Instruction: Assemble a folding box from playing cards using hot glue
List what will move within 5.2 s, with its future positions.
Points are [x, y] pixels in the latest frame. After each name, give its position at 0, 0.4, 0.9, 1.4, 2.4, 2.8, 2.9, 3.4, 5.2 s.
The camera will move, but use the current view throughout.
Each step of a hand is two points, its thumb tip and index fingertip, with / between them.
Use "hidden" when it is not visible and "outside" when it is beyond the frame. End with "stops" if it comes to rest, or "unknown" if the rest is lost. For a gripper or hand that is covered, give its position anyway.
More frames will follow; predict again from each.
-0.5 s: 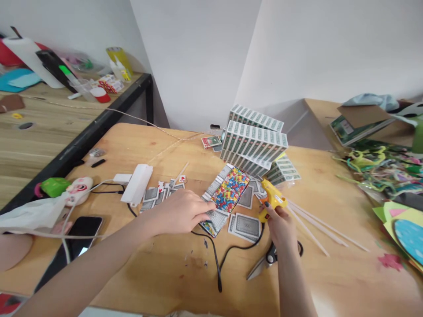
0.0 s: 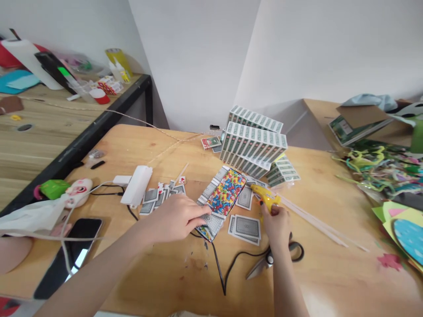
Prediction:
colorful box covered with playing cards: [221, 202] [217, 201] [217, 201] [217, 200] [214, 200] [213, 201] [214, 201] [210, 202] [210, 178]
gray-backed playing card: [245, 197] [245, 197] [244, 188] [245, 184] [236, 185] hidden hidden hidden [249, 229]
left hand: [205, 221]/[209, 216] [205, 221]/[208, 216] [205, 221]/[210, 216] [205, 221]/[209, 217] [202, 224]/[204, 218] [203, 224]/[207, 217] [202, 224]/[206, 217] [183, 203]/[191, 202] [198, 183]/[190, 197]
right hand: [264, 204]/[271, 210] [260, 200]/[266, 199] [243, 197]/[248, 194] [244, 196]/[242, 194] [238, 188]/[236, 181] [235, 184]/[236, 176] [235, 184]/[236, 176] [238, 180]/[239, 179] [251, 212]/[239, 208]

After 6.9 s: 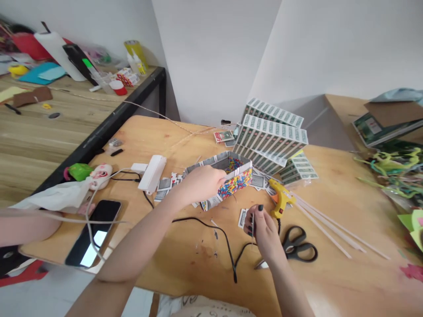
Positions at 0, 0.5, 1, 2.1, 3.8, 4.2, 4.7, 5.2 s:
gray-backed playing card: [253, 225] [242, 223] [232, 212] hidden [230, 207] [232, 209] [231, 209] [229, 206]
left hand: [222, 179]/[219, 190] [200, 184]/[206, 186] [212, 203]/[228, 188] [223, 197]/[229, 197] [222, 202]/[231, 203] [227, 199]/[234, 200] [219, 206]/[234, 204] [218, 201]/[236, 202]
right hand: [258, 206]/[251, 219] [242, 208]/[241, 212] [234, 201]/[232, 205] [240, 195]/[235, 200] [242, 214]/[230, 210] [242, 218]/[234, 212] [228, 203]/[229, 213] [228, 202]/[227, 206]

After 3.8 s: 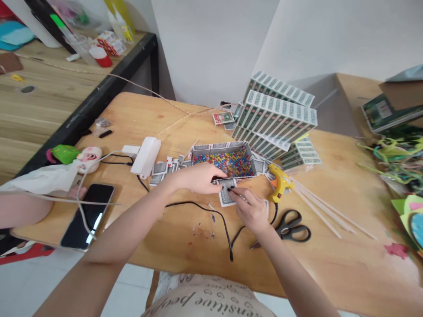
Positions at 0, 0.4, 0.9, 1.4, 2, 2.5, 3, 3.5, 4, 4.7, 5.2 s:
colorful box covered with playing cards: [223, 162] [224, 162] [224, 163] [224, 163] [224, 163] [224, 162] [224, 163] [223, 165] [224, 164] [226, 165] [237, 172]
gray-backed playing card: [227, 192] [229, 194] [228, 194] [226, 191] [226, 193] [224, 192] [223, 193] [227, 192] [228, 188] [231, 182] [238, 174]
left hand: [220, 187]/[228, 188] [224, 184]/[232, 185] [216, 191]/[231, 189] [215, 186]/[233, 187] [216, 188]/[232, 187] [219, 183]/[227, 188] [228, 182]/[224, 184] [228, 182]/[224, 183] [223, 184]/[220, 187] [228, 178]/[221, 179] [248, 172]/[239, 169]
right hand: [239, 199]/[227, 195] [239, 203]/[232, 197] [226, 188]/[227, 197] [225, 187]/[225, 190] [224, 186]/[223, 192] [223, 185]/[224, 192] [224, 186]/[226, 193] [224, 187]/[224, 193] [223, 189]/[224, 194] [230, 185]/[232, 190] [262, 179]/[267, 164]

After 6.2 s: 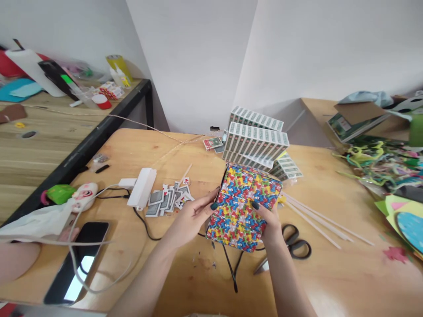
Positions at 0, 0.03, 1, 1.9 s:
left hand: [219, 204]/[224, 192] [218, 203]/[224, 193] [213, 207]/[221, 203] [218, 211]/[226, 206]
right hand: [254, 204]/[253, 185] [254, 203]/[253, 186] [254, 204]/[251, 191] [259, 211]/[253, 199]

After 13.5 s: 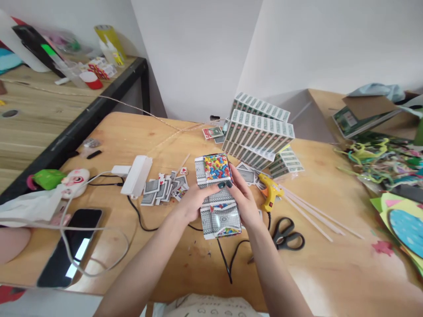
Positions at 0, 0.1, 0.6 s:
right hand: [228, 185]/[229, 165] [229, 189]/[232, 164] [227, 195]/[236, 169]

